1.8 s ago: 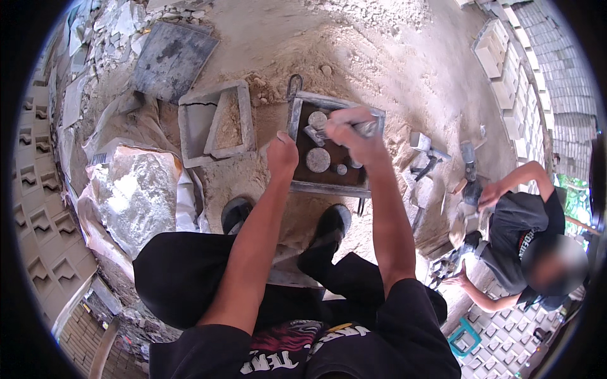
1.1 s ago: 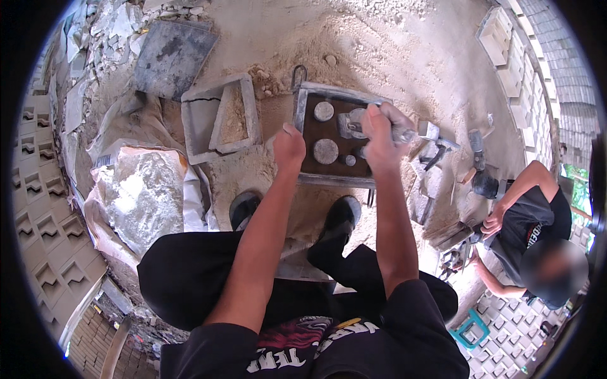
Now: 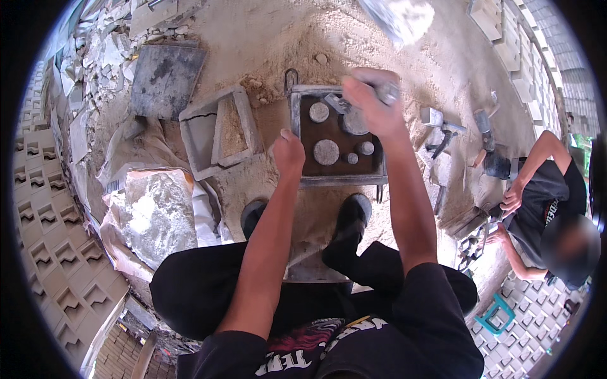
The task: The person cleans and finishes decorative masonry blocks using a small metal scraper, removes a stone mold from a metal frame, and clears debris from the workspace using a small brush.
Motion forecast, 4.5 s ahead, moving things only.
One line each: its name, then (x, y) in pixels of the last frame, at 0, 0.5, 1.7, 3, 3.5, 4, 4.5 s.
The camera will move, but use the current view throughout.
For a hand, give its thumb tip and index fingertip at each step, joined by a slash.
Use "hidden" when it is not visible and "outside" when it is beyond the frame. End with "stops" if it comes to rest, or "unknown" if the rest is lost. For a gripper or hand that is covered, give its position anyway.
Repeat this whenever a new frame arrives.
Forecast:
long metal tamping tool with flat head: (360, 98) (373, 94) (341, 85) (348, 133) (334, 119) (364, 120) (389, 132)
left hand: (284, 131)/(294, 144) (283, 128)/(291, 141) (286, 127)/(295, 142) (298, 124)/(290, 103) (288, 119)/(299, 128) stops
right hand: (339, 80)/(359, 101) (354, 78)/(369, 100) (330, 65)/(334, 78) (354, 103)/(344, 126) (310, 105)/(323, 125) (348, 102)/(358, 121) (412, 109)/(401, 136)

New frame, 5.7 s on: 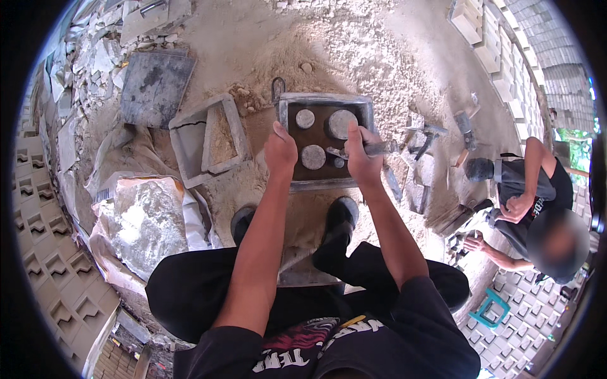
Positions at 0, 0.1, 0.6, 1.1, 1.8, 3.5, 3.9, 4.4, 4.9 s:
long metal tamping tool with flat head: (362, 151) (367, 147) (385, 162) (360, 177) (320, 160) (327, 132) (326, 121) (345, 127) (362, 145)
right hand: (352, 126)/(346, 143) (362, 119)/(356, 143) (384, 141)/(387, 165) (346, 160)/(355, 181) (310, 138)/(309, 164) (305, 128)/(316, 139) (306, 109)/(313, 127) (336, 107)/(348, 129) (366, 134)/(374, 155)

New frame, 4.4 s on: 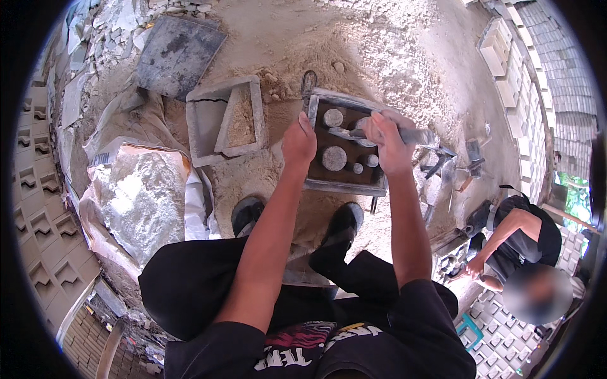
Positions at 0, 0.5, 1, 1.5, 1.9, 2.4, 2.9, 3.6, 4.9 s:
long metal tamping tool with flat head: (381, 137) (395, 159) (424, 155) (414, 159) (413, 150) (413, 121) (464, 191) (411, 188) (394, 205)
small flat-bladed trowel: (406, 195) (406, 195) (406, 195) (406, 195) (406, 195) hidden hidden hidden (408, 160)
left hand: (305, 114)/(308, 124) (303, 114)/(306, 128) (301, 114)/(302, 128) (302, 114)/(304, 130) (302, 115)/(303, 128) (300, 115)/(301, 130) (306, 118)/(295, 113) (397, 166)/(403, 147) (388, 135)/(387, 119)
right hand: (376, 115)/(383, 140) (401, 149)/(403, 170) (438, 151)/(431, 163) (411, 142)/(410, 163) (412, 141)/(400, 141) (409, 102)/(397, 109) (489, 132)/(474, 132) (411, 167)/(423, 162) (395, 174)/(400, 175)

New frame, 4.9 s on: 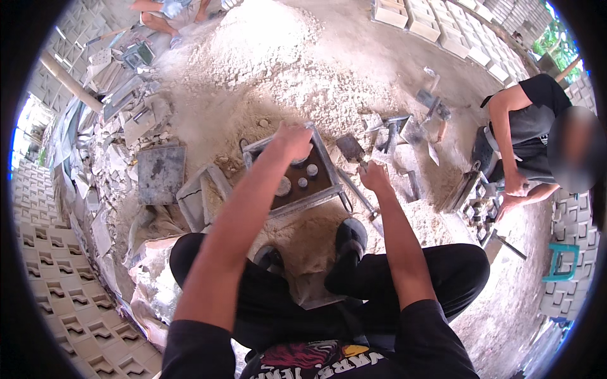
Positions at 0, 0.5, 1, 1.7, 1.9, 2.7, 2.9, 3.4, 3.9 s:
small flat-bladed trowel: (352, 150) (338, 134) (342, 126) (323, 119) (332, 121) (329, 121) (326, 121) (339, 110) (344, 134)
left hand: (310, 143)/(306, 133) (300, 187)/(296, 174) (298, 148)/(291, 141) (325, 154)/(317, 150) (339, 157)/(332, 152) (336, 150)/(327, 144) (334, 156)/(324, 151) (343, 172)/(334, 165) (339, 173)/(331, 165)
right hand: (360, 168)/(368, 167) (336, 135)/(344, 136) (339, 130)/(347, 118) (336, 133)/(346, 129) (344, 135)/(354, 132) (336, 145)/(347, 144) (335, 146)/(344, 144) (346, 134)/(356, 129) (340, 141)/(351, 134)

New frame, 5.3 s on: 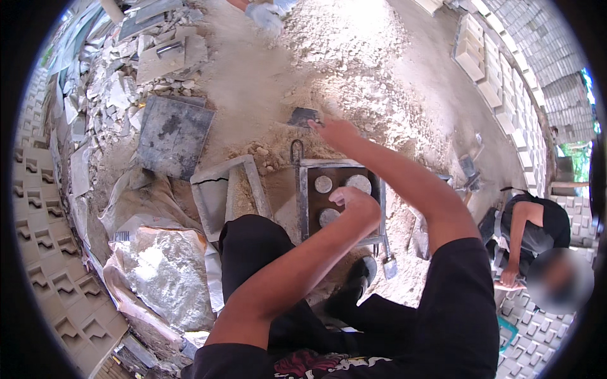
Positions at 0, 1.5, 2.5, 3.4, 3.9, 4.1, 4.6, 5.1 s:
small flat-bladed trowel: (304, 118) (282, 121) (319, 116) (363, 127) (342, 102) (361, 129) (360, 100) (389, 96)
left hand: (355, 225)/(351, 213) (320, 157)/(316, 153) (265, 83)/(273, 71) (280, 70)/(288, 57) (327, 69)/(330, 60) (312, 68)/(317, 62) (337, 77)/(341, 74) (350, 79)/(353, 76)
right hand: (328, 132)/(313, 120) (316, 124)/(291, 119) (345, 131)/(326, 118) (385, 134)/(369, 125) (351, 122)/(339, 106) (382, 141)/(368, 127) (371, 117)/(367, 103) (397, 114)/(393, 101)

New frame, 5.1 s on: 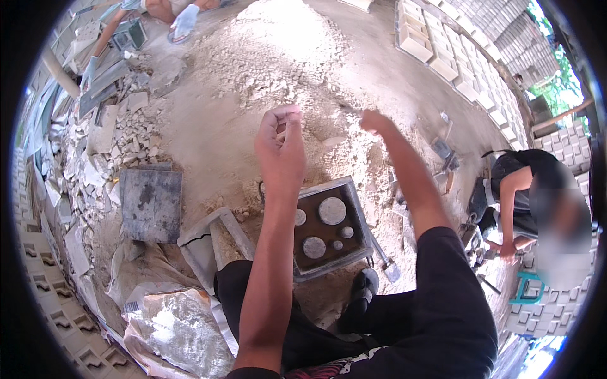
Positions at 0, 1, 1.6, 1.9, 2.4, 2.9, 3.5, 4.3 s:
small flat-bladed trowel: (350, 109) (363, 183) (367, 147) (350, 138) (362, 148) (401, 157) (369, 162) (360, 152)
left hand: (296, 114)/(299, 110) (327, 124)/(326, 119) (337, 131)/(335, 125) (329, 132)/(327, 126) (317, 141)/(313, 137) (349, 143)/(344, 139) (339, 147)/(334, 142) (331, 156)/(323, 149)
right hand: (362, 124)/(355, 112) (364, 202)/(361, 183) (369, 160)/(373, 151) (358, 165)/(362, 162) (364, 167)/(370, 162) (393, 173)/(396, 173) (362, 168)/(365, 169) (360, 176)/(368, 175)

